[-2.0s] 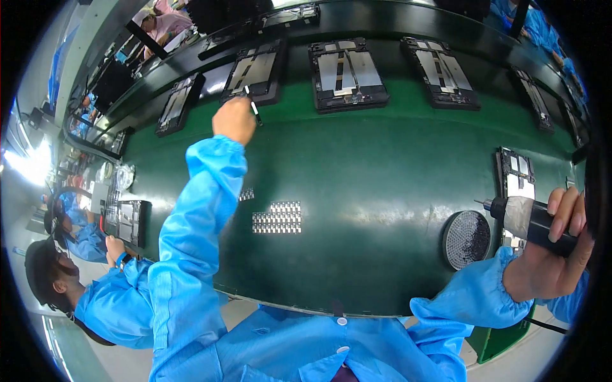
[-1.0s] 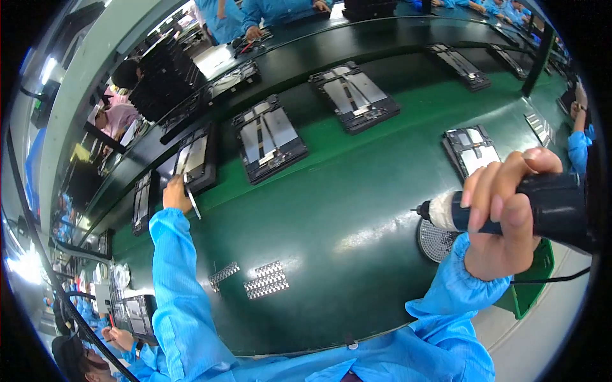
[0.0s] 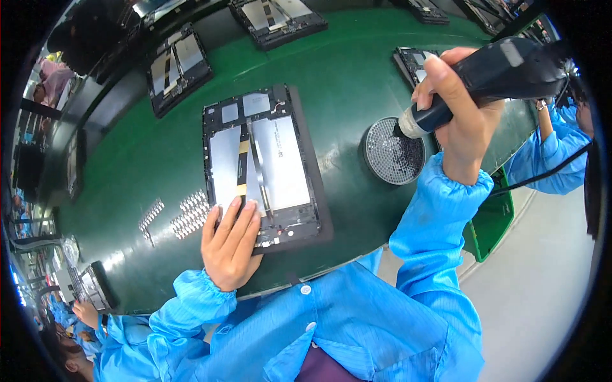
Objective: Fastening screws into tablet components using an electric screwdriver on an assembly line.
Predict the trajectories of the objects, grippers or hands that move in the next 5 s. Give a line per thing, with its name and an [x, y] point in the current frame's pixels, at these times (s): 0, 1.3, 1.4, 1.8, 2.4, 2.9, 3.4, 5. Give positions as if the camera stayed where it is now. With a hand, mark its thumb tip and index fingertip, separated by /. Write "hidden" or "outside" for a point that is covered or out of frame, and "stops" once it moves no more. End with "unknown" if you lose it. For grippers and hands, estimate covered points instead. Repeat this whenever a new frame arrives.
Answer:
black electric screwdriver: [478, 81] [429, 93] [429, 90] [430, 89] [410, 103] [280, 124] [184, 95] [329, 66]
open tablet chassis: [260, 167] [281, 158] stops
left hand: [250, 243]/[254, 217] [276, 236]/[279, 224] [265, 229]/[270, 223] [232, 208]/[227, 201] [233, 181]/[232, 177] [229, 149]/[225, 148] [228, 152]/[228, 154] [193, 203]/[186, 201]
right hand: [431, 65]/[445, 59] [381, 85]/[396, 74] [379, 84]/[393, 74] [377, 85]/[392, 77] [365, 89]/[381, 62] [227, 124]/[249, 67] [155, 132]/[160, 109] [247, 98]/[265, 48]

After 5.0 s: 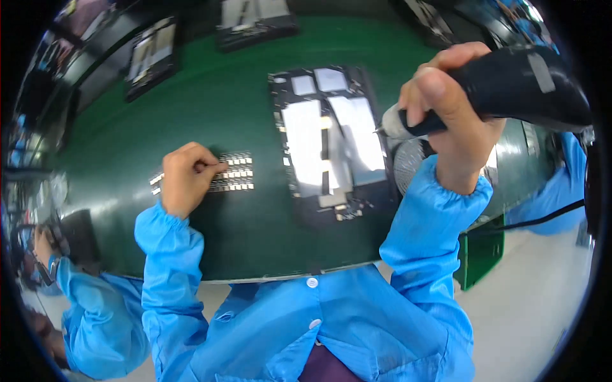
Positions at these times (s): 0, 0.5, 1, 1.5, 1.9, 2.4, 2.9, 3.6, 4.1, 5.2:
black electric screwdriver: [488, 91] [495, 134] [485, 127] [486, 131] [492, 132] [488, 129] [485, 128] [326, 29] [313, 26] [432, 135]
open tablet chassis: [330, 143] [330, 143] [330, 143] [330, 143] [330, 143] [330, 143] [330, 143] [330, 143] [330, 143] [265, 23]
left hand: [229, 164]/[222, 160] [266, 152]/[261, 141] [252, 154]/[250, 142] [245, 145]/[268, 142] [254, 156]/[262, 150] [260, 168]/[266, 161] [295, 240]/[276, 213] [266, 218]/[277, 203] [250, 207]/[264, 200] [267, 67]/[264, 54]
right hand: [418, 77]/[439, 51] [465, 114]/[475, 109] [449, 110]/[462, 107] [453, 111]/[469, 108] [455, 110]/[468, 108] [453, 110]/[464, 107] [451, 110]/[466, 104] [263, 49]/[280, 34] [256, 49]/[273, 33] [366, 151]/[394, 109]

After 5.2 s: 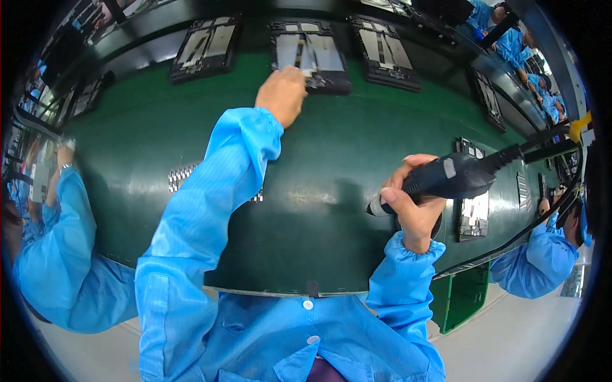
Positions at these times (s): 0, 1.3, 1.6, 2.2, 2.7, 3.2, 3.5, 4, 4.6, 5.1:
black electric screwdriver: [438, 181] [466, 190] [513, 207] [499, 196] [501, 200] [504, 211] [502, 204] [462, 144] [444, 137] [442, 139]
open tablet chassis: [206, 48] [288, 77] [356, 180] [367, 191] [378, 195] [381, 200] stops
left hand: [300, 97]/[299, 83] [180, 88]/[179, 61] [316, 231]/[341, 200] [364, 271]/[381, 256] [381, 278]/[394, 271] [361, 185]/[357, 181] [363, 169]/[358, 165] [365, 172]/[355, 168] stops
right hand: [384, 188]/[411, 157] [425, 179]/[436, 177] [487, 188]/[498, 184] [475, 181]/[483, 178] [476, 186]/[483, 183] [488, 194]/[500, 186] [481, 186]/[496, 174] [413, 139]/[426, 127] [396, 132]/[409, 123] [383, 138]/[398, 127]

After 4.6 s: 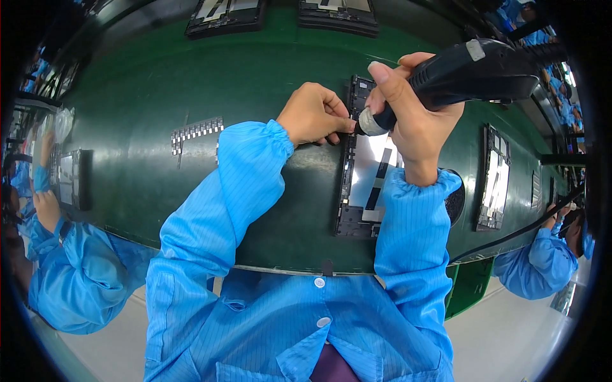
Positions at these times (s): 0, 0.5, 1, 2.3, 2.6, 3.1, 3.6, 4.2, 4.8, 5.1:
black electric screwdriver: [445, 81] [441, 82] [464, 94] [516, 178] [522, 186] [464, 65] [434, 55] stops
wide sheet of metal clips: hidden hidden [253, 149] [267, 159] [267, 153] [281, 142] [275, 142] [274, 140] [271, 137] [271, 134]
left hand: [351, 126]/[344, 123] [349, 125]/[342, 123] [250, 143]/[245, 119] [257, 146]/[261, 133] [257, 144]/[258, 131] [288, 156]/[289, 149] [277, 133]/[280, 126] [262, 132]/[274, 122] [255, 127]/[269, 116] [257, 126]/[270, 116]
right hand: [377, 70]/[397, 61] [361, 77]/[382, 66] [388, 80]/[414, 65] [486, 156]/[495, 155] [493, 160]/[509, 156] [384, 59]/[403, 48] [363, 55]/[381, 45] [350, 67]/[370, 52] [350, 65]/[366, 57] [353, 65]/[371, 58]

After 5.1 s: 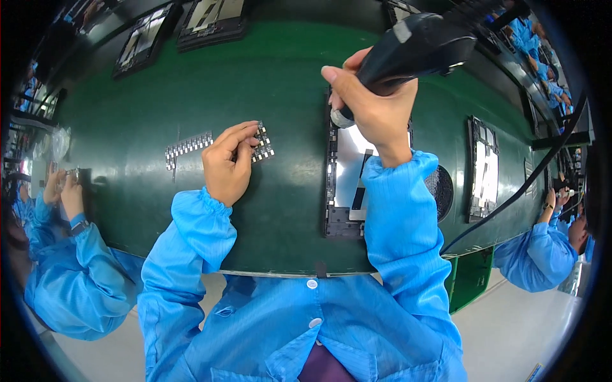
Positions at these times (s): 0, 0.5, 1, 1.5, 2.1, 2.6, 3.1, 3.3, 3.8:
black electric screwdriver: [400, 57] [515, 154] [493, 174] [451, 153] [451, 142] [455, 148] [517, 181] [514, 183] [505, 167]
open tablet chassis: [361, 164] [361, 164] [368, 158] [290, 20] stops
open tablet chassis: [212, 21] [212, 21] [212, 21] [212, 21] [196, 16] [204, 9] [388, 170] [371, 175] [381, 168]
wide sheet of metal clips: [258, 146] [246, 155] stops
left hand: [245, 139]/[255, 128] [286, 195]/[298, 183] [367, 235]/[378, 220] [288, 56]/[288, 43] [157, 58]/[167, 37] [143, 27]/[153, 4] [317, 214]/[340, 193] [328, 251]/[343, 227] [353, 243]/[367, 226]
right hand: [326, 75]/[343, 66] [470, 127]/[491, 105] [476, 170]/[487, 139] [400, 160]/[422, 130] [406, 149]/[425, 122] [415, 152]/[431, 126] [481, 165]/[499, 152] [486, 164]/[500, 157] [474, 151]/[484, 146]

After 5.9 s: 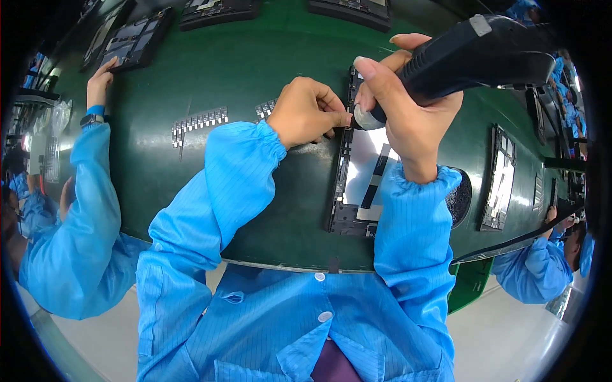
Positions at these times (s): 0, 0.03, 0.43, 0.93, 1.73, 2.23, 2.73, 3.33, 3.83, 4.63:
black electric screwdriver: [454, 63] [455, 62] [448, 62] [496, 97] [525, 179] [521, 167] [519, 117] [471, 70] [474, 82] [517, 179]
open tablet chassis: [368, 155] [368, 155] [368, 155] [368, 155] [368, 155] [368, 155] [368, 155] [368, 155] [368, 155] [403, 79]
wide sheet of metal clips: [267, 109] [267, 109] [267, 109] [273, 136] [283, 131] [263, 130] stops
left hand: [347, 119]/[339, 119] [347, 118]/[340, 119] [344, 116]/[340, 116] [276, 133]/[259, 110] [292, 138]/[289, 134] [304, 160]/[305, 148] [343, 159]/[358, 144] [333, 140]/[340, 137] [326, 144]/[341, 141] [387, 136]/[397, 114]
right hand: [363, 67]/[390, 37] [362, 66]/[389, 36] [354, 70]/[379, 44] [405, 77]/[435, 55] [498, 154]/[510, 151] [489, 145]/[501, 142] [461, 91]/[484, 70] [401, 65]/[420, 52] [390, 78]/[411, 63] [475, 151]/[501, 138]

